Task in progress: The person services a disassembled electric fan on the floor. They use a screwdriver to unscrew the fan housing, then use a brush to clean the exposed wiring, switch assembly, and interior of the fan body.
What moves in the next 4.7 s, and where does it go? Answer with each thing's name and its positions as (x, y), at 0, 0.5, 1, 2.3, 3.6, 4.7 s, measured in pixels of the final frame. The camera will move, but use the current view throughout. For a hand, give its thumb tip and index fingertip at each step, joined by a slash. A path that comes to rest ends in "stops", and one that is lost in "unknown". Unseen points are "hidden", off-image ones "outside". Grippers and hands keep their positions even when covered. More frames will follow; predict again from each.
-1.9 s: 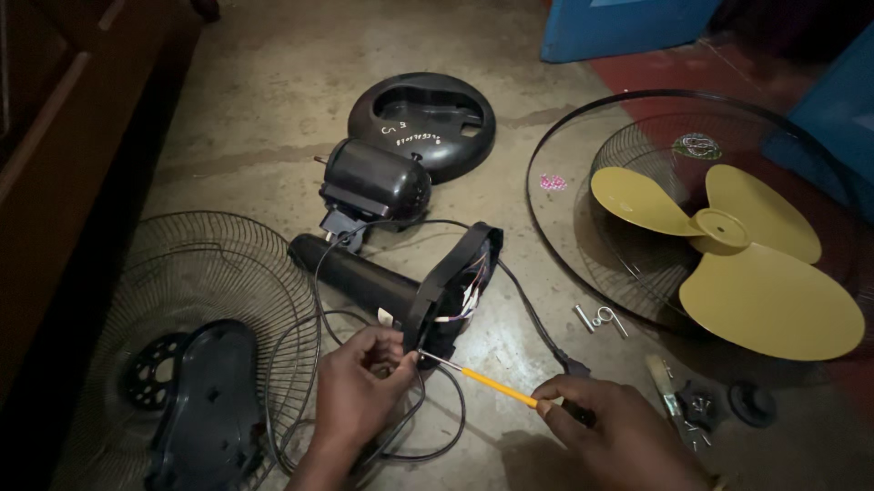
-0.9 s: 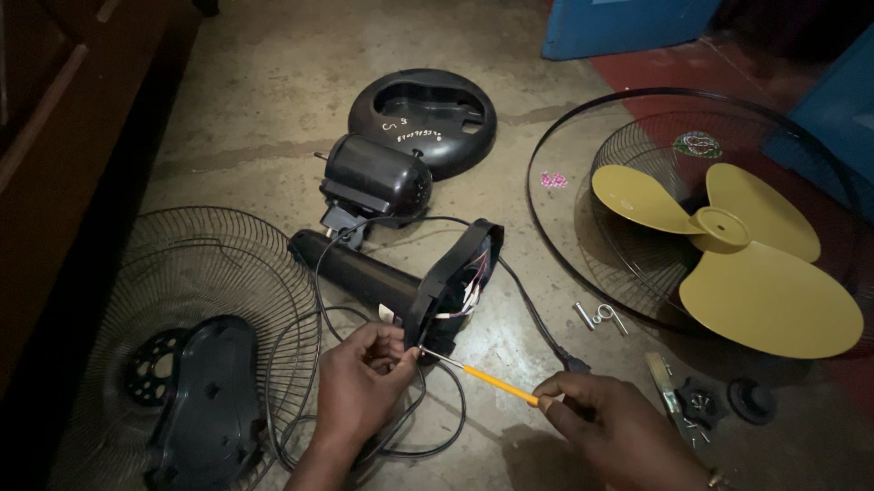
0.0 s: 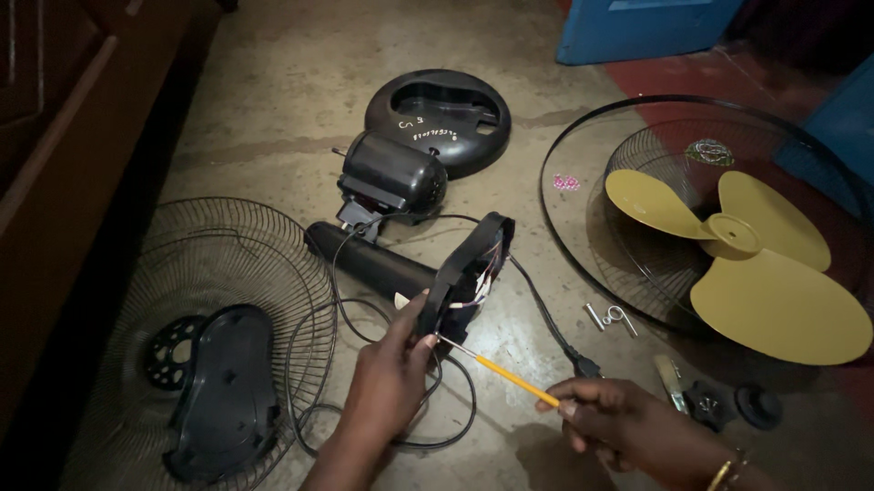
left hand: (431, 344)/(421, 296) (429, 341)/(421, 299) (424, 346)/(417, 298) (426, 343)/(420, 295) (418, 334)/(419, 296) (412, 334)/(418, 296)
right hand: (567, 411)/(548, 409) (558, 397)/(545, 412) (545, 394)/(541, 393) (553, 404)/(568, 431) (553, 402)/(566, 433) (552, 402)/(570, 421)

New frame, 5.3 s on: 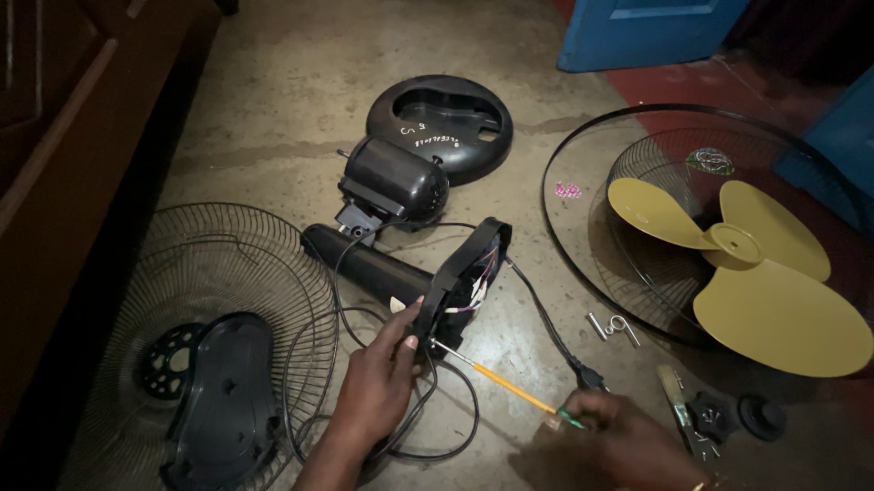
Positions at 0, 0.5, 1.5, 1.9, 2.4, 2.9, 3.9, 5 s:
right hand: (556, 423)/(551, 434) (557, 419)/(564, 437) (560, 420)/(579, 435) (556, 414)/(585, 417) (560, 414)/(583, 426) (562, 425)/(575, 435) stops

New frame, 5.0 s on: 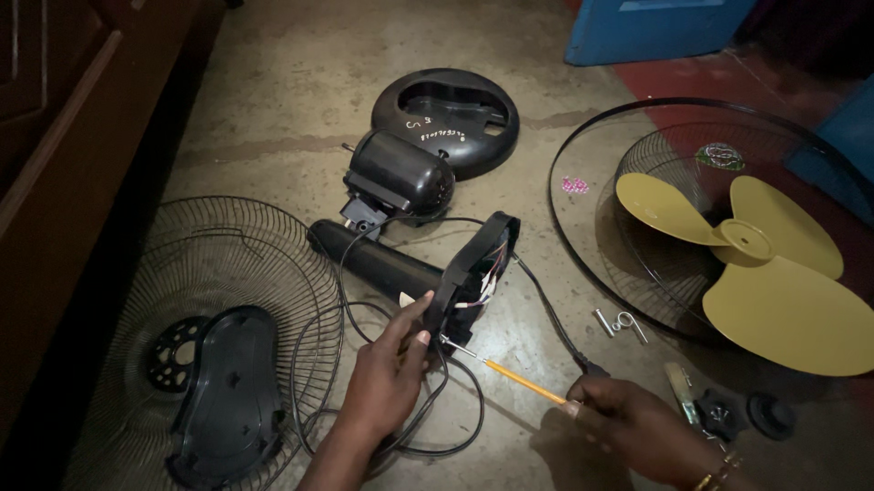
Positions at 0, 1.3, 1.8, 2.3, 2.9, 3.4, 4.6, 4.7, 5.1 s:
right hand: (565, 410)/(577, 426) (573, 399)/(573, 424) (561, 404)/(564, 439) (560, 423)/(562, 438) (569, 403)/(573, 450) (568, 414)/(563, 435) (571, 398)/(584, 447) (568, 405)/(577, 427) (575, 404)/(596, 450)

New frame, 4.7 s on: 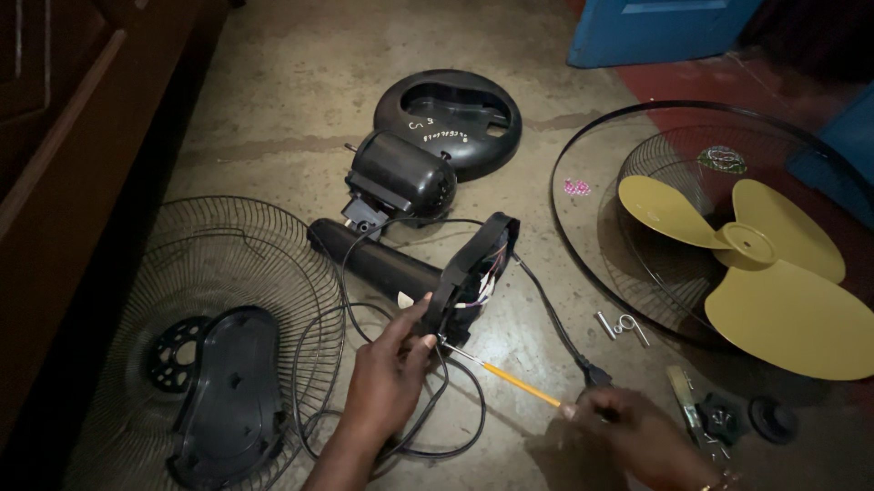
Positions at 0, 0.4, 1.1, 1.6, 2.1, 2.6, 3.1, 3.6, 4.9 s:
orange and green screwdriver: (530, 390) (531, 393) (534, 390) (533, 391) (533, 391) (536, 392) (535, 394) (536, 393) (603, 355)
right hand: (569, 407)/(577, 430) (576, 407)/(597, 453) (572, 416)/(587, 434) (567, 418)/(582, 432) (576, 420)/(593, 447) (580, 403)/(598, 450) (583, 400)/(590, 446) (577, 404)/(588, 435) (506, 360)/(510, 347)

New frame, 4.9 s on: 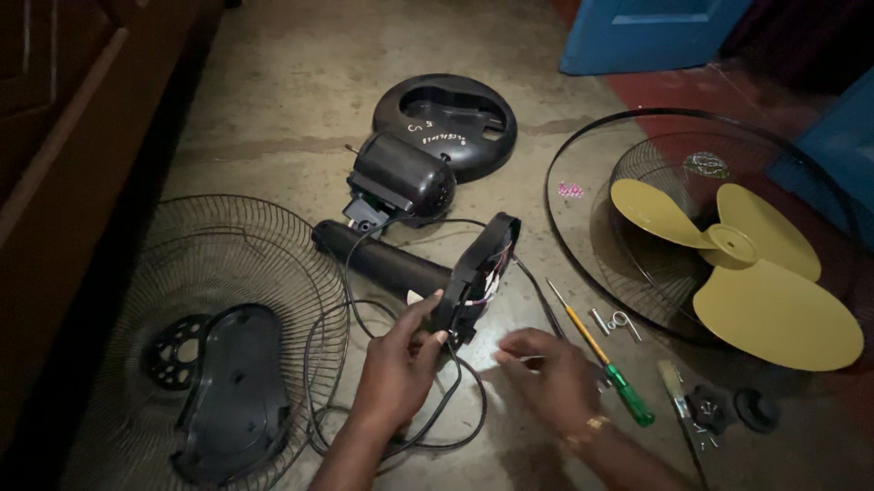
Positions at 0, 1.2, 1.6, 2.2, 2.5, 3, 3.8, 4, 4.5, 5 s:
small black plastic cord clamp: hidden hidden (584, 382) (536, 389) (535, 388) (533, 392) (532, 394) (533, 395) (537, 395) (537, 401)
left hand: (442, 339)/(436, 293) (447, 336)/(439, 291) (532, 375)/(527, 373) (527, 403)/(528, 389) (527, 396)/(527, 384) (522, 398)/(523, 394) (515, 400)/(520, 400) (514, 401)/(519, 399) (517, 399)/(521, 392) (523, 407)/(525, 400)
right hand: (502, 357)/(505, 345) (552, 386)/(550, 377) (605, 380)/(586, 373) (547, 396)/(533, 379) (547, 388)/(531, 379) (552, 392)/(531, 386) (554, 402)/(541, 393) (544, 404)/(535, 396) (557, 408)/(544, 387) (538, 414)/(522, 409)

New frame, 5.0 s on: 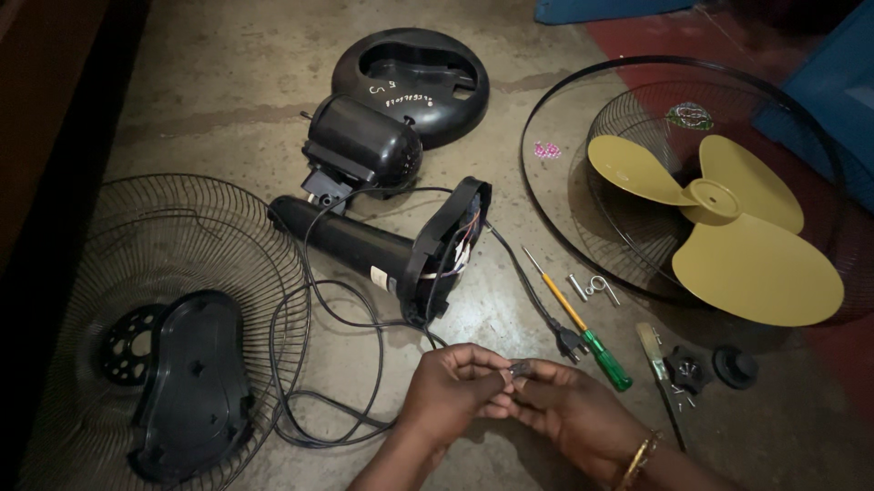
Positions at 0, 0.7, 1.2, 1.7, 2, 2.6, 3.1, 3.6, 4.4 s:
left hand: (505, 376)/(507, 369) (498, 376)/(502, 377) (503, 385)/(510, 349) (516, 376)/(512, 348) (513, 381)/(513, 352) (510, 382)/(515, 359) (503, 382)/(505, 366) (504, 382)/(507, 373) (499, 377)/(498, 365)
right hand: (520, 382)/(505, 378) (527, 385)/(516, 374) (525, 376)/(511, 375) (528, 374)/(514, 370) (530, 369)/(516, 363) (530, 373)/(516, 369) (519, 376)/(521, 383) (538, 372)/(543, 373) (653, 334)/(677, 336)

